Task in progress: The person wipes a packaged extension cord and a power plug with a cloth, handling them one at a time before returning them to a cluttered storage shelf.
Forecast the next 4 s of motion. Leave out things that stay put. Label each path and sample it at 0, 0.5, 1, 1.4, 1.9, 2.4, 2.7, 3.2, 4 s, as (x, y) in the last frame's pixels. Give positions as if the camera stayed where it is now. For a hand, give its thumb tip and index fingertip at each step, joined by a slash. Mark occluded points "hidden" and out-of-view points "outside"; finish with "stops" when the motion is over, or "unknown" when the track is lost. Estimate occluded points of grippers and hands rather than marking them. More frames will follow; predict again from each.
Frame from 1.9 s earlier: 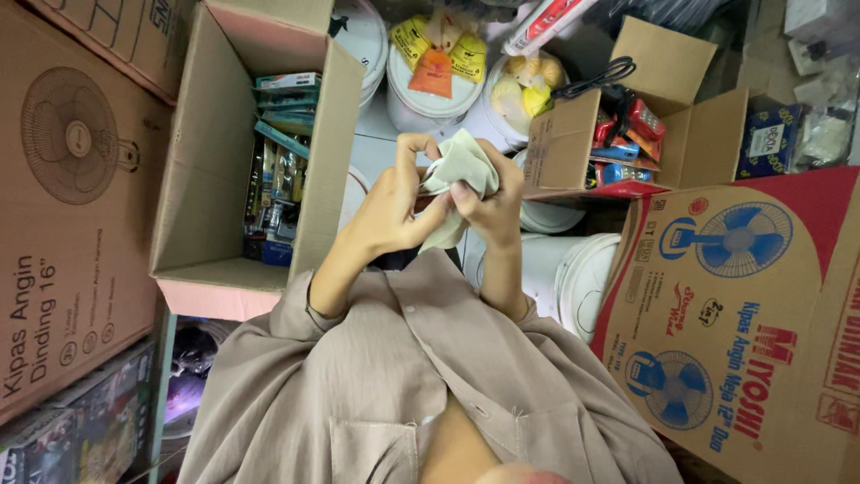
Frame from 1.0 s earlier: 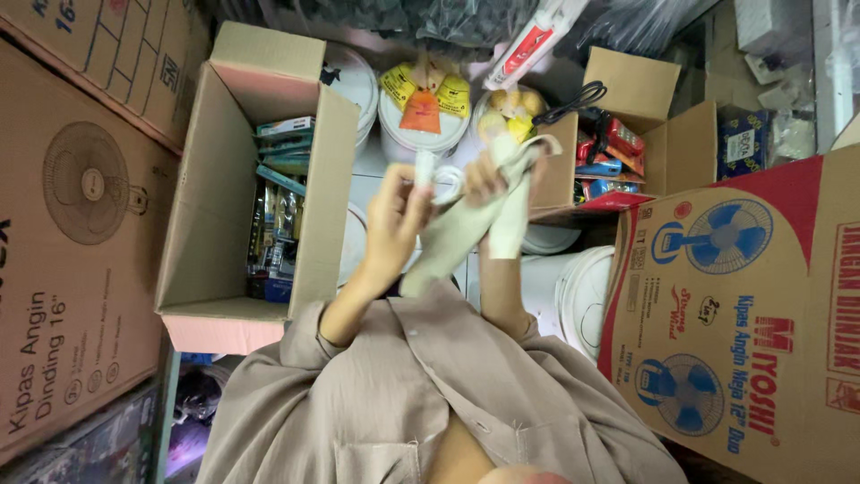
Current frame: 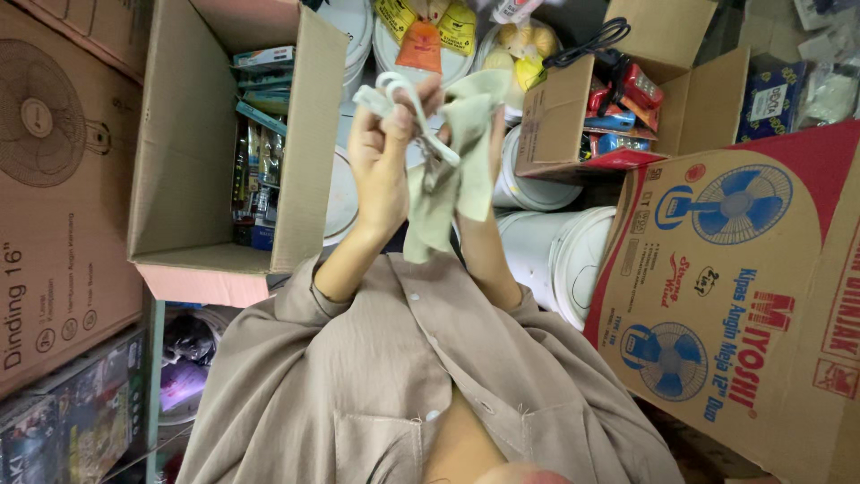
pale green cloth: (460, 155) (448, 176) (470, 170) (488, 168) (559, 148) (499, 121) (542, 118) (527, 103) outside
bundled white power cord: (407, 114) (411, 127) (386, 108) (424, 150) (451, 164) (461, 169) (497, 142) (509, 88) hidden
left hand: (404, 114)/(409, 94) (418, 123)/(409, 112) (365, 105)/(367, 86) (407, 132)/(411, 129) (453, 150)/(464, 130) (459, 140)/(486, 153) (482, 145)/(482, 154) (490, 97)/(494, 109) outside
right hand: (503, 113)/(456, 114) (450, 150)/(445, 130) (518, 128)/(474, 128) (502, 168)/(491, 149) (603, 155)/(569, 101) (497, 112)/(501, 115) (590, 95)/(537, 97) (497, 110)/(504, 86) outside

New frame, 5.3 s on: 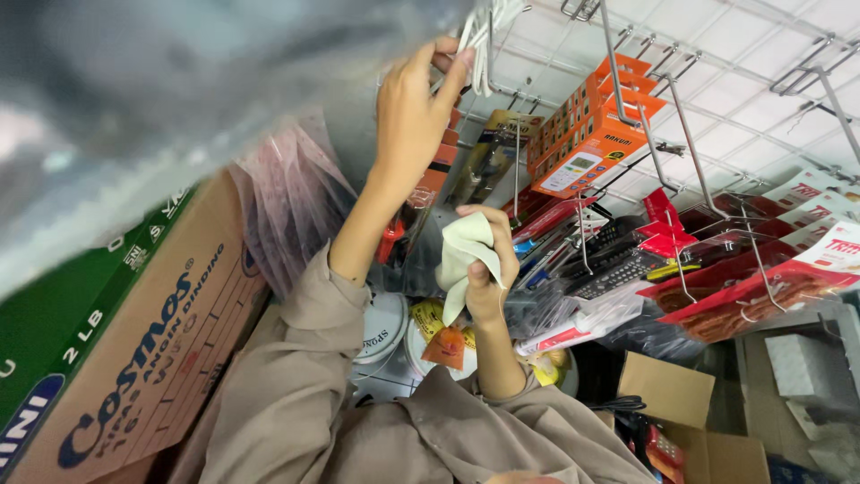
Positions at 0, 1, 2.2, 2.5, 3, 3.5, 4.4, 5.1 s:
pale green cloth: (466, 258) (552, 420) outside (452, 468) (420, 442) (418, 437) (467, 410) (482, 472)
bundled white power cord: hidden hidden hidden hidden (319, 439) (331, 431) (430, 422) (452, 458)
left hand: (468, 56)/(456, 57) (451, 334)/(454, 317) outside/(353, 478) (325, 444)/(324, 441) (322, 459)/(313, 429) (325, 435)/(319, 432) (416, 432)/(421, 419) (422, 451)/(419, 445)
right hand: (475, 265)/(463, 228) (568, 427)/(543, 389) (501, 479)/(480, 459) (470, 452)/(458, 442) (431, 426)/(427, 429) (429, 421)/(428, 426) (462, 430)/(469, 397) (485, 471)/(498, 459)

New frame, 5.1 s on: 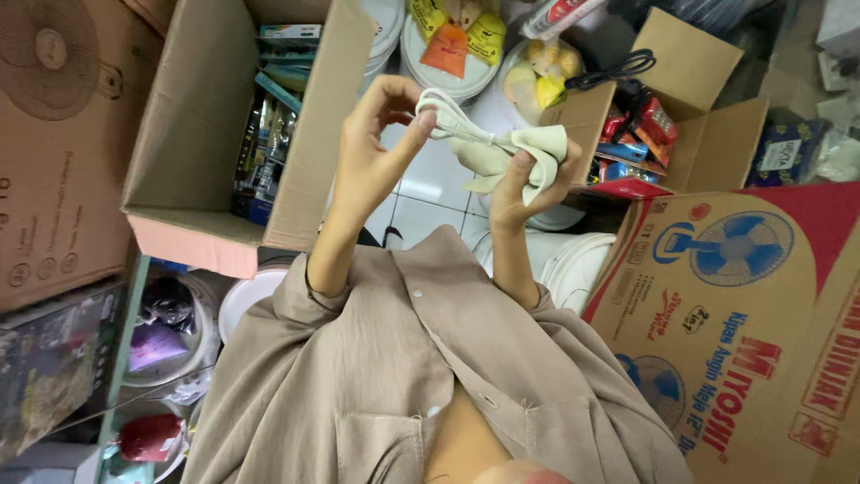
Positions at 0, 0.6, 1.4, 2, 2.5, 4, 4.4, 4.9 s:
pale green cloth: (517, 156) (458, 138) (500, 149) (527, 161) (494, 145) (502, 166) (537, 111) (589, 30)
bundled white power cord: (477, 134) (438, 132) (449, 179) (477, 174) (462, 176) (486, 216) (539, 178) outside
left hand: (433, 118)/(428, 112) (436, 140)/(430, 124) (447, 169)/(441, 157) (477, 192)/(464, 151) (480, 210)/(462, 160) (489, 216)/(495, 212) (541, 182)/(548, 180) (577, 9)/outside
right hand: (523, 152)/(540, 140) (454, 169)/(480, 123) (512, 147)/(507, 114) (522, 160)/(552, 140) (486, 154)/(511, 123) (556, 157)/(515, 151) (588, 79)/(553, 126) (595, 50)/outside

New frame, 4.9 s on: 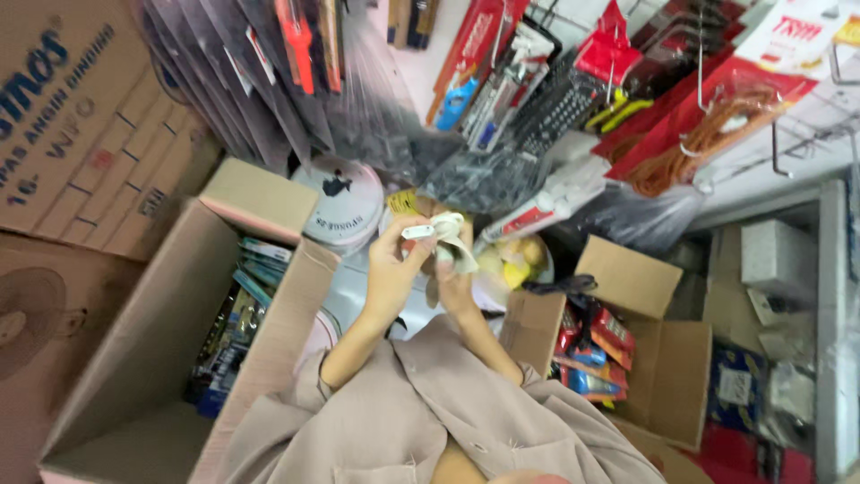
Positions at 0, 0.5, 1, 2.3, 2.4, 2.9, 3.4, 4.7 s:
pale green cloth: (454, 247) (396, 198) outside outside outside (332, 119) (449, 288) (378, 267)
bundled white power cord: (430, 229) (359, 148) outside outside outside outside hidden hidden
left hand: (432, 237)/(430, 224) (361, 160)/(344, 143) outside outside outside outside (375, 243)/(385, 239) (287, 291)/(276, 280)
right hand: (454, 260)/(455, 217) (385, 193)/(393, 173) (196, 5)/outside outside outside (311, 116)/(334, 101) (430, 278)/(444, 269) (372, 258)/(389, 253)

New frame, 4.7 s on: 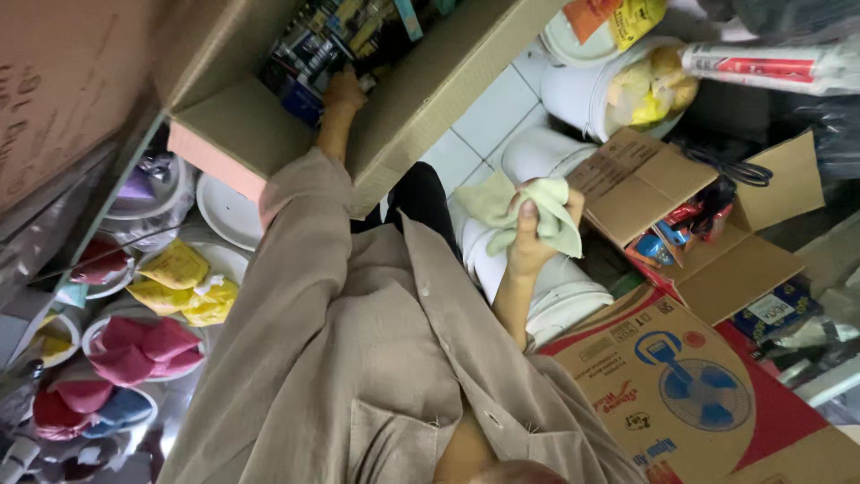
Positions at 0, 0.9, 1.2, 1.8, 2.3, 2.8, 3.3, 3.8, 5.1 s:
pale green cloth: (527, 212) (521, 142) (521, 144) (541, 155) (528, 142) (559, 251) (627, 291) (615, 289) (672, 301)
bundled black power cord: (383, 48) (383, 48) (396, 39) (404, 2) (539, 183) (533, 248) (542, 283) (583, 312) (640, 275)
left hand: (364, 89)/(353, 62) (380, 39)/(377, 31) (401, 51)/(387, 30) outside (470, 203)/(474, 194) (528, 306)/(523, 280) (538, 329)/(528, 324) (581, 380)/(575, 368) (649, 359)/(671, 347)
right hand: (528, 202)/(550, 191) (521, 131)/(541, 129) (521, 130)/(541, 129) (571, 141)/(573, 124) (623, 200)/(588, 142) (576, 305)/(590, 254) (700, 310)/(682, 270) (669, 301)/(638, 295) (659, 327)/(665, 281)

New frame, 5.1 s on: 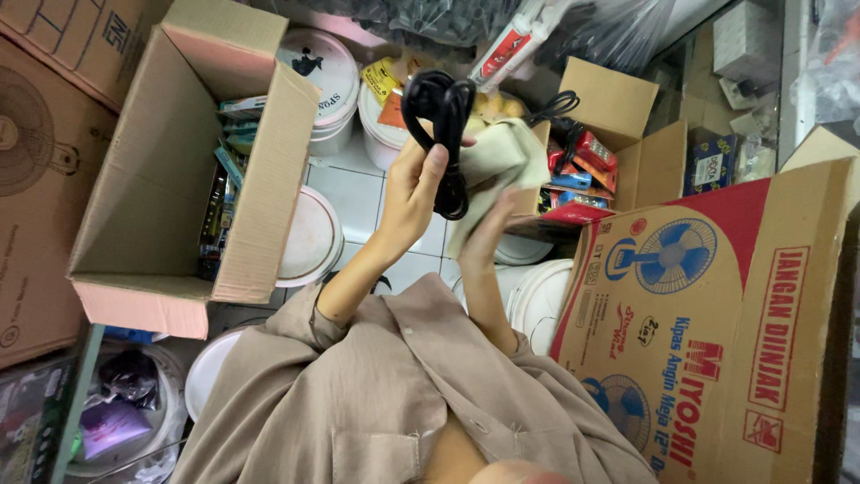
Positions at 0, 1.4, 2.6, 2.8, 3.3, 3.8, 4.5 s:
pale green cloth: (500, 164) (518, 170) (475, 191) (494, 171) (531, 141) (648, 74) outside
bundled black power cord: (442, 134) (468, 182) (449, 179) (457, 172) (530, 105) (649, 42) outside
left hand: (441, 147)/(465, 143) (470, 164)/(480, 125) (462, 181)/(450, 141) (474, 178)/(462, 140) (556, 94)/(554, 67) (680, 34)/(678, 7) unknown
right hand: (502, 187)/(489, 156) (519, 186)/(535, 158) (457, 200)/(469, 169) (491, 181)/(474, 156) (525, 141)/(555, 103) (637, 70)/(657, 45) outside

